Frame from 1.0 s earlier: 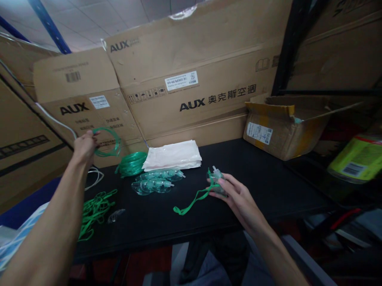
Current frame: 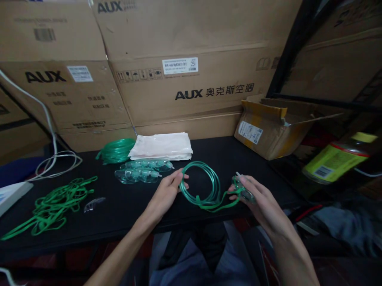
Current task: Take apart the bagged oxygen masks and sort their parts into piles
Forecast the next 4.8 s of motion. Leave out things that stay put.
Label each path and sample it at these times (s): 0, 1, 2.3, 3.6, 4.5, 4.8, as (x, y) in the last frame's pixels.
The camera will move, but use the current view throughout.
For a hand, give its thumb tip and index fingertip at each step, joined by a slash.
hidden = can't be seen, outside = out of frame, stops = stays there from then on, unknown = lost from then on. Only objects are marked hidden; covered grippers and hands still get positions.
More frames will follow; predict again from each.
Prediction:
clear oxygen mask with green strap: (242, 188) (246, 166) (206, 186) (204, 196) stops
coil of green tubing: (201, 184) (188, 186) stops
left hand: (184, 173)/(187, 171) (192, 200)/(194, 196) (199, 204)/(198, 196) (188, 199)/(191, 192) (191, 195)/(193, 193) (189, 195)/(194, 195)
right hand: (241, 177)/(235, 183) (247, 159)/(234, 158) (202, 189)/(201, 184) (199, 198)/(195, 196) (199, 194)/(198, 198) (199, 198)/(197, 198)

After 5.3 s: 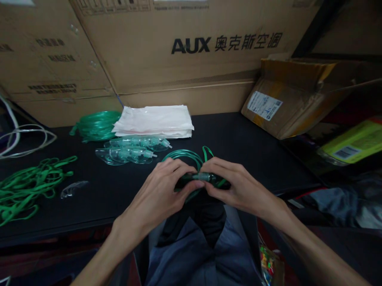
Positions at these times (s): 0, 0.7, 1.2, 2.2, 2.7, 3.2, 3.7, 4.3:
clear oxygen mask with green strap: (209, 179) (214, 159) (235, 143) (226, 150) (230, 149) (313, 163) (305, 184) (318, 191)
coil of green tubing: (184, 168) (176, 165) (194, 153) (203, 183) (207, 180) (284, 218) (277, 227) (277, 230)
white and clear packaging pouch: hidden hidden hidden hidden (154, 113) (197, 144) (210, 170) (201, 162)
left hand: (198, 184)/(195, 179) (189, 177)/(193, 176) (216, 170)/(218, 161) (196, 142)/(193, 129) (176, 119)/(179, 121) (188, 168)/(197, 169) (213, 214)/(218, 192) (213, 208)/(215, 199)
right hand: (203, 184)/(197, 181) (201, 166)/(210, 153) (221, 141)/(222, 139) (211, 160)/(213, 152) (213, 157)/(219, 156) (287, 179)/(282, 178) (282, 196)/(278, 199) (292, 199)/(281, 191)

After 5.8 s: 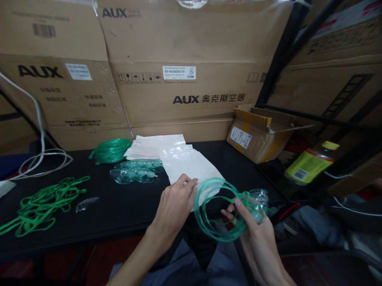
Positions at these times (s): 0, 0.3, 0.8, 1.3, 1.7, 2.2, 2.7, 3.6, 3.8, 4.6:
clear oxygen mask with green strap: (257, 204) (253, 207) (235, 202) (225, 198) (220, 191) (211, 183) (211, 184) (204, 175) (201, 174) (205, 182)
coil of green tubing: (220, 210) (218, 214) (210, 222) (210, 221) (211, 221) (209, 229) (211, 229) (208, 225) stops
white and clear packaging pouch: (190, 171) (192, 168) (195, 170) (194, 166) (187, 159) (195, 165) (191, 163) (197, 164) (199, 162) (200, 174)
left hand: (193, 188)/(198, 183) (199, 184)/(200, 180) (205, 183)/(205, 183) (207, 176)/(207, 173) (207, 172)/(209, 169) (203, 174)/(206, 168) (207, 180)/(210, 175) (211, 188)/(215, 185) (214, 191)/(217, 187) (211, 191)/(214, 189)
right hand: (235, 200)/(237, 202) (230, 203)/(233, 204) (215, 199)/(226, 191) (210, 199)/(209, 187) (205, 202)/(210, 177) (217, 188)/(207, 179) (217, 185)/(210, 189) (211, 189)/(206, 183) (209, 192)/(208, 187) (219, 207)/(212, 191)

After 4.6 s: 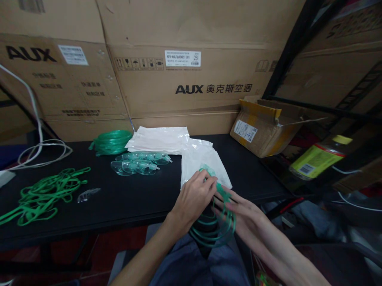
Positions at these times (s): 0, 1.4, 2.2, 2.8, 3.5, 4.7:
clear oxygen mask with green strap: (209, 175) (216, 174) (227, 176) (229, 173) (239, 169) (234, 169)
coil of green tubing: (212, 218) (226, 202) (230, 193) (234, 190) (234, 173) (230, 173)
white and clear packaging pouch: (204, 167) (218, 171) (223, 176) (225, 173) (240, 180) (234, 177)
left hand: (215, 184)/(217, 182) (233, 188)/(235, 189) (212, 199)/(216, 199) (235, 200)/(235, 200) (252, 208)/(250, 209) (227, 209)/(231, 201)
right hand: (225, 200)/(217, 184) (229, 217)/(226, 212) (234, 206)/(231, 205) (246, 207)/(244, 203) (232, 188)/(230, 184) (267, 214)/(253, 204)

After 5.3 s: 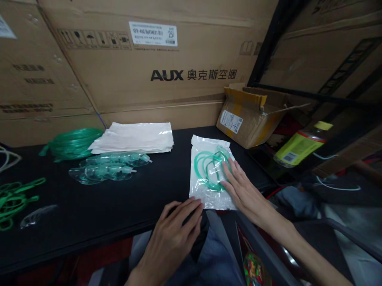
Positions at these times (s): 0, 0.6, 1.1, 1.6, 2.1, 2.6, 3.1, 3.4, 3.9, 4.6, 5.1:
clear oxygen mask with green strap: (217, 167) hidden hidden (210, 135) stops
coil of green tubing: (212, 168) (207, 151) (208, 136) stops
white and clear packaging pouch: (212, 172) (217, 159) (214, 138) stops
clear oxygen mask without strap: hidden hidden hidden (100, 177) (104, 173) (106, 174) (126, 186) (132, 191) (135, 189) (135, 191) (140, 201)
small metal nose clip: hidden hidden hidden hidden hidden hidden hidden (33, 218) (61, 215) (97, 211) (117, 196)
right hand: (224, 183)/(221, 163) (199, 159)/(206, 143) (203, 139)/(206, 130) (154, 150)/(151, 151) (117, 181)/(114, 171) (119, 180)/(110, 172) (127, 190)/(132, 179) (138, 194)/(134, 186) (140, 193)/(134, 185) (138, 187)/(136, 189) (133, 207)/(135, 200)

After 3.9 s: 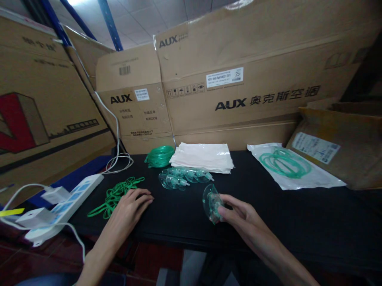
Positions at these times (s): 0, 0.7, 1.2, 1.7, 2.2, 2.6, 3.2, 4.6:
clear oxygen mask without strap: (213, 203) (216, 205) (214, 215) (215, 217) (216, 219) (219, 223) (216, 224) (217, 198)
small metal nose clip: (157, 205) (177, 211) (194, 204) (198, 210) (202, 215) (203, 219) (201, 219) (215, 192)
left hand: (152, 201)/(153, 201) (173, 218)/(177, 214) (189, 211)/(191, 214) (199, 217)/(200, 209) (206, 222)/(209, 211) (206, 224)/(210, 213) (204, 220)/(206, 213) (211, 190)/(211, 187)
right hand: (218, 208)/(208, 199) (219, 203)/(211, 203) (209, 219)/(207, 213) (211, 220)/(208, 219) (211, 224)/(210, 224) (210, 225)/(208, 225) (209, 227)/(206, 225) (215, 200)/(217, 193)

